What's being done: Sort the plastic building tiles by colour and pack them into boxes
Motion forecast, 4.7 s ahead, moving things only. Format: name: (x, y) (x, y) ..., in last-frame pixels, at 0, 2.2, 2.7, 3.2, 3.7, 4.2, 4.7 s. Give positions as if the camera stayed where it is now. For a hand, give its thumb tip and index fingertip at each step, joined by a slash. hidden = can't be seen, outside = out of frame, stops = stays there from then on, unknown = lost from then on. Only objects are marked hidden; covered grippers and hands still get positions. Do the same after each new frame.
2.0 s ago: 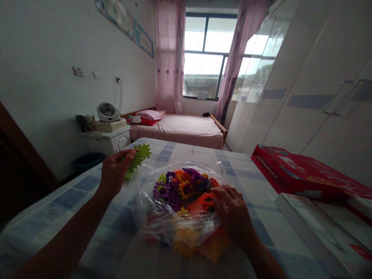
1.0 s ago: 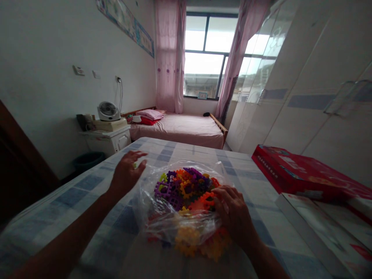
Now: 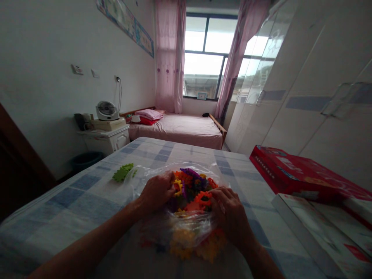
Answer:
yellow square frame tile: (177, 188) (137, 158) (137, 162) (136, 166) stops
left hand: (171, 185)/(174, 183) (143, 148)/(139, 150) (154, 155)/(155, 152) (160, 215)/(160, 219) (162, 210)/(165, 193) (163, 219)/(170, 202) (166, 219)/(169, 209)
right hand: (213, 197)/(208, 197) (213, 198)/(209, 197) (214, 198)/(210, 191) (216, 196)/(212, 193) (219, 195)/(216, 186) (209, 248)/(203, 250) (204, 261)/(204, 252)

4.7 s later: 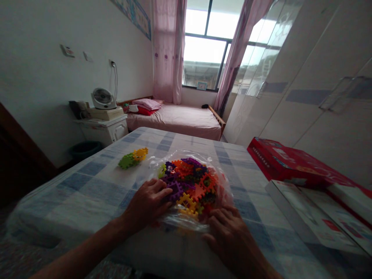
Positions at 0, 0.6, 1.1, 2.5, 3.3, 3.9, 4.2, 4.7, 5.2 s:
purple building tile: hidden hidden hidden (192, 186) (190, 188) (190, 190) (189, 190) (186, 182) (177, 160)
left hand: (171, 201)/(173, 192) (161, 184)/(167, 178) (174, 181)/(173, 178) (187, 183)/(194, 178) (187, 187)/(194, 183) (185, 188)/(192, 186) (186, 189)/(191, 188) (184, 182)/(187, 179) (181, 160)/(183, 160)
right hand: (205, 233)/(205, 226) (202, 188)/(199, 190) (203, 189)/(199, 191) stops

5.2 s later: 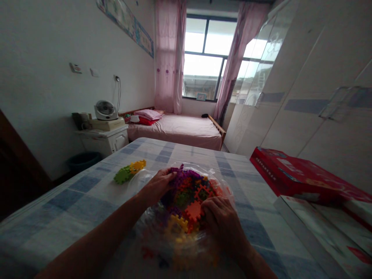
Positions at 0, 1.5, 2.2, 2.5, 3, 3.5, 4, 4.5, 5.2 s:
purple building tile: (176, 174) (158, 156) (156, 156) (156, 157) (157, 159) (158, 160) (157, 163) (158, 164) (157, 167)
left hand: (181, 174)/(182, 174) (158, 154)/(159, 152) (155, 154)/(158, 150) (154, 156)/(158, 151) (154, 157)/(158, 153) (154, 156)/(158, 153) (152, 153)/(155, 148) (152, 154)/(154, 148) (158, 153)/(159, 148)

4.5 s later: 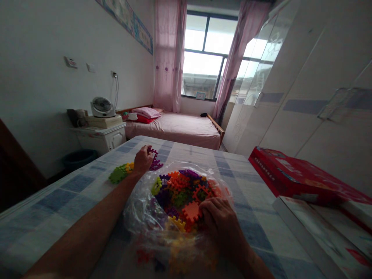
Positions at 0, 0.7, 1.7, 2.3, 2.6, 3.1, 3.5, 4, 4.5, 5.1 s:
yellow window tile: hidden hidden (169, 238) (172, 237) (175, 236) (179, 234) (170, 248) (171, 233) (173, 228) (175, 209)
yellow lattice tile: hidden hidden hidden (185, 247) (185, 247) (188, 244) (187, 254) (186, 231) (190, 221) (192, 209)
left hand: (150, 153)/(152, 147) (155, 152)/(157, 147) (143, 261)/(143, 267) (150, 256)/(156, 254) (173, 257)/(174, 234) (172, 240)/(181, 225) (176, 252)/(170, 254) (174, 231)/(171, 230) (181, 220)/(176, 215) (174, 208)/(177, 196)
right hand: (204, 209)/(200, 213) (201, 213)/(200, 213) (195, 229)/(196, 230) (202, 256)/(208, 260) (204, 262)/(212, 269) (206, 262)/(211, 266) (208, 245)/(208, 251) (211, 223)/(208, 229) (199, 232)/(201, 222) (203, 220)/(205, 213)

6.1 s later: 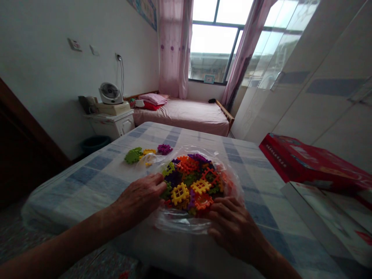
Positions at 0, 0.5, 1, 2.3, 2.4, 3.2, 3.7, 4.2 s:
left hand: (160, 197)/(162, 195) (150, 193)/(158, 188) (162, 197)/(163, 191) (163, 190)/(174, 186) (163, 190)/(173, 189) (169, 175)/(173, 170) (170, 183)/(178, 180) (172, 182)/(175, 182)
right hand: (210, 226)/(209, 220) (212, 218)/(207, 212) (216, 217)/(208, 211) (217, 214)/(210, 215) stops

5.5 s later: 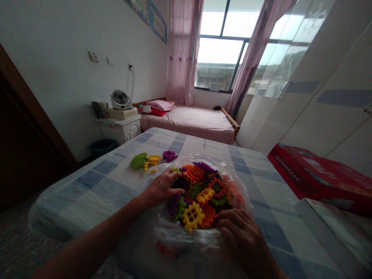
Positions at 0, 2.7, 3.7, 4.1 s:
purple building tile: (180, 184) (162, 145) (163, 141) (163, 140)
left hand: (183, 191)/(183, 178) (162, 147)/(165, 145) (163, 144)/(166, 143) (163, 144)/(166, 143)

